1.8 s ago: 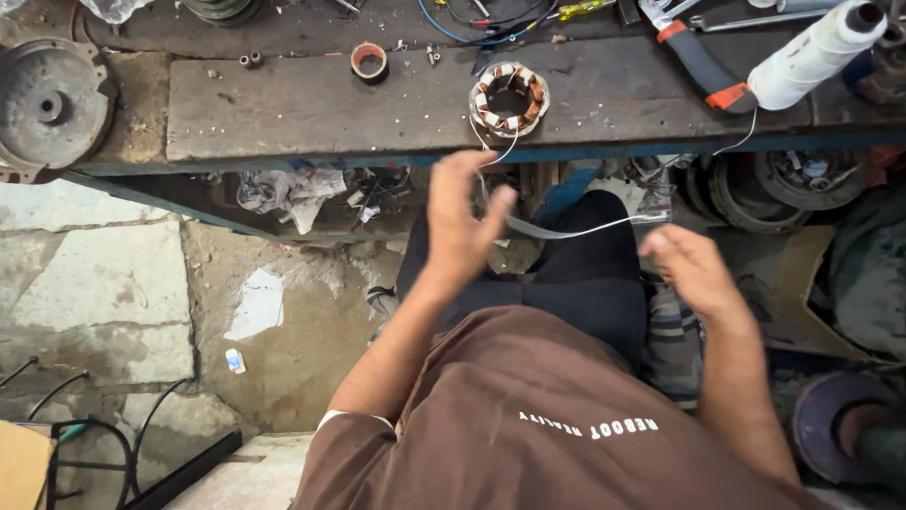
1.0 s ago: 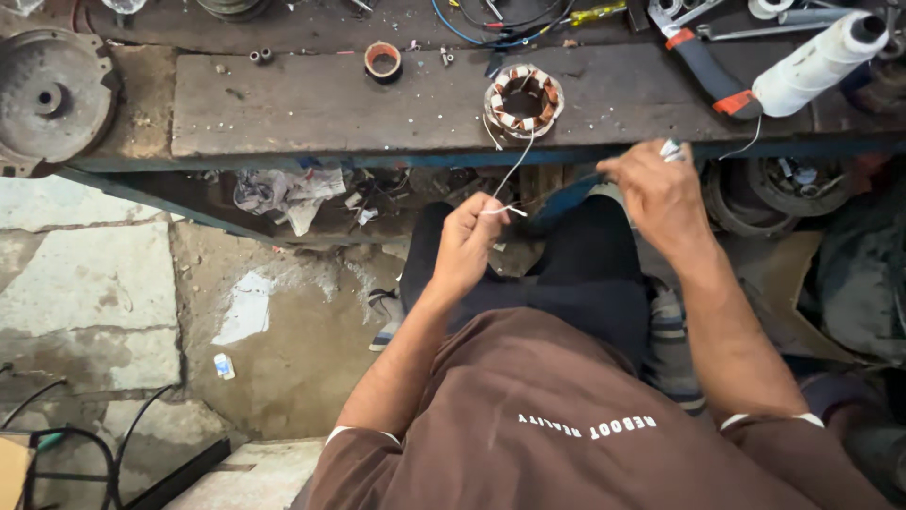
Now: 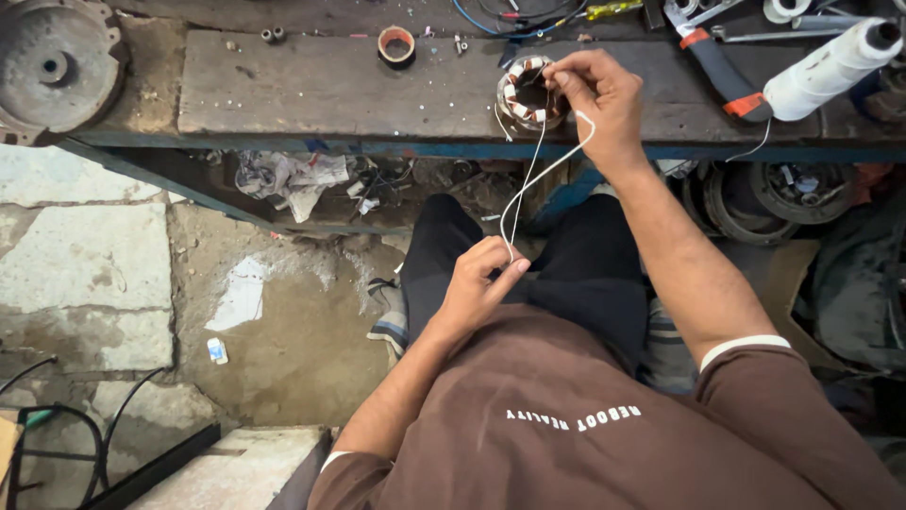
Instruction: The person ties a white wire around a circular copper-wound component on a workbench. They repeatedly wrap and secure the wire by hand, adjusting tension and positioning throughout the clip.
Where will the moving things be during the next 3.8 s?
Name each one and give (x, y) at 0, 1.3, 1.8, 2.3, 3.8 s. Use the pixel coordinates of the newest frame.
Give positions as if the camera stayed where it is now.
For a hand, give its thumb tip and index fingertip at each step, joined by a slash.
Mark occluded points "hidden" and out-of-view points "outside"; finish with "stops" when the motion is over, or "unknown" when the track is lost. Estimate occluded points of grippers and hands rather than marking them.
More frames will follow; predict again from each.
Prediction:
white binding string: (510, 234) (487, 182) (492, 185) (486, 186) (547, 145)
copper-wound circular stator: (531, 93) (546, 94) (551, 85) (539, 88) (541, 102)
left hand: (525, 266)/(517, 266) (436, 188)/(441, 196) (435, 186)/(442, 195) (432, 184)/(440, 193) (553, 45)/(563, 15)
right hand: (559, 73)/(556, 70) (545, 124)/(545, 98) (560, 114)/(546, 96) (549, 121)/(560, 110) (632, 304)/(636, 301)

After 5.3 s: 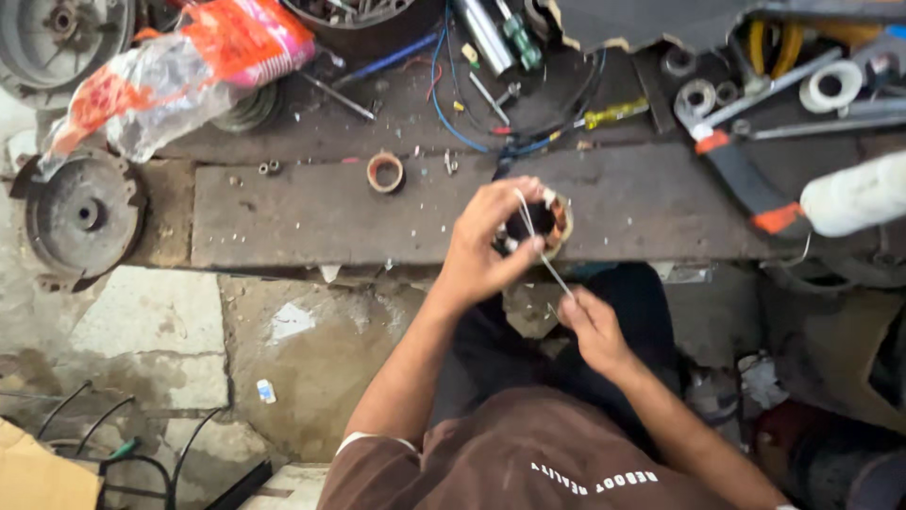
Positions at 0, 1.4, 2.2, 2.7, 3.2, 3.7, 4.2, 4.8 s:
white binding string: (545, 259) (595, 334) (587, 323) (578, 334) (615, 337) (585, 333) (614, 307) (601, 320)
left hand: (532, 241)/(523, 192) (537, 261)/(542, 239) (538, 239)/(540, 235) (550, 253)/(543, 243) (540, 260)/(548, 243) (548, 267)/(546, 249) (548, 253)/(537, 251) (562, 271)/(551, 245)
right hand: (567, 301)/(563, 316) (676, 387)/(644, 386) (656, 384)/(633, 394) (635, 386)/(612, 396) (694, 413)/(663, 404) (648, 399)/(636, 420) (721, 351)/(694, 375) (679, 358)/(669, 385)

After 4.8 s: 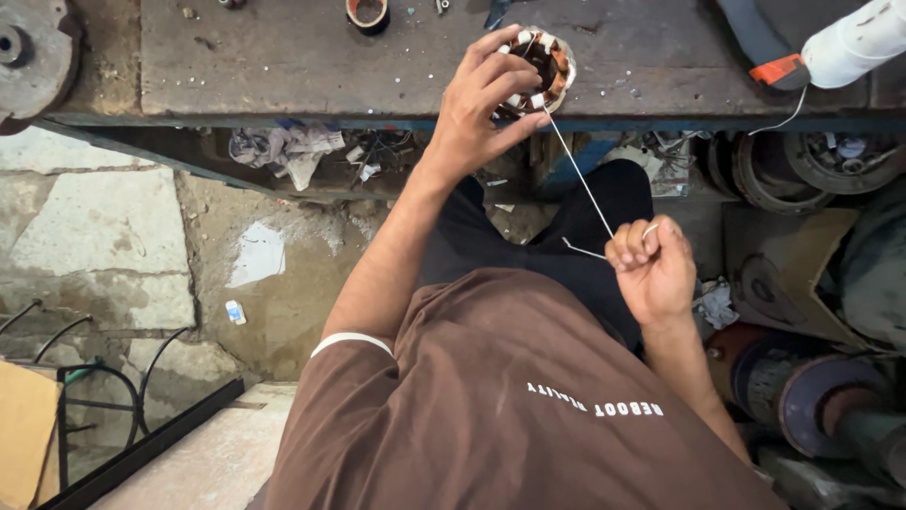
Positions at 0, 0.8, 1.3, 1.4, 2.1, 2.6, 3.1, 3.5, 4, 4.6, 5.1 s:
white binding string: (587, 188) (567, 198) (585, 165) (583, 164) (477, 154) (536, 243) (553, 142) (549, 149) (500, 123) (482, 150) (503, 151)
copper-wound circular stator: (535, 72) (534, 61) (534, 61) (534, 61) (534, 61) (534, 61) (534, 61) (534, 61) (534, 61) (539, 48) (542, 37)
left hand: (547, 120)/(535, 84) (599, 254)/(608, 202) (488, 99)/(503, 99) (494, 116)/(479, 91) (572, 195)/(551, 192) (458, 31)/(433, 23) (451, 37)/(430, 43) (452, 38)/(430, 44) (452, 30)/(430, 43) (524, 27)/(526, 17) (539, 30)/(534, 19)
right hand: (668, 221)/(655, 253) (671, 241)/(636, 255) (702, 246)/(692, 254) (709, 237)/(696, 243) (643, 129)/(637, 111) (611, 31)/(610, 20) (581, 16)/(581, 8) (571, 26)/(570, 22) (529, 47)/(514, 26) (555, 74)/(559, 46) (553, 131)/(545, 106)

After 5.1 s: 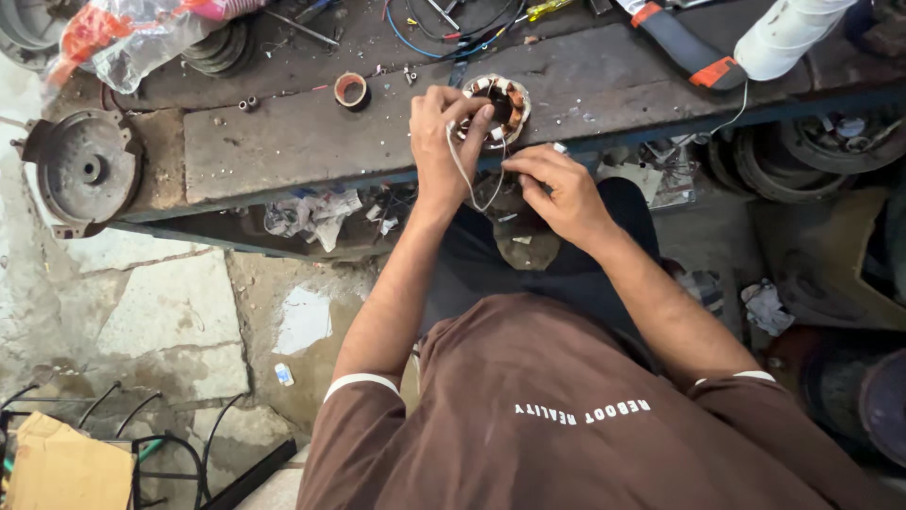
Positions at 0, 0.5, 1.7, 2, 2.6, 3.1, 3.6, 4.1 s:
white binding string: (478, 207) (488, 173) (563, 181) (537, 173) (529, 179) stops
left hand: (490, 106)/(484, 99) (510, 95)/(505, 75) (501, 150)/(499, 127) (505, 152)/(500, 124) (501, 149)/(495, 127) (499, 142)/(496, 128) (503, 144)/(503, 133) (511, 151)/(501, 133)
right hand: (521, 182)/(509, 164) (661, 218)/(645, 231) (640, 205)/(647, 197) (537, 191)/(543, 173) (520, 183)/(525, 173) (533, 214)/(537, 214) (559, 179)/(561, 206) (558, 182)/(554, 208)

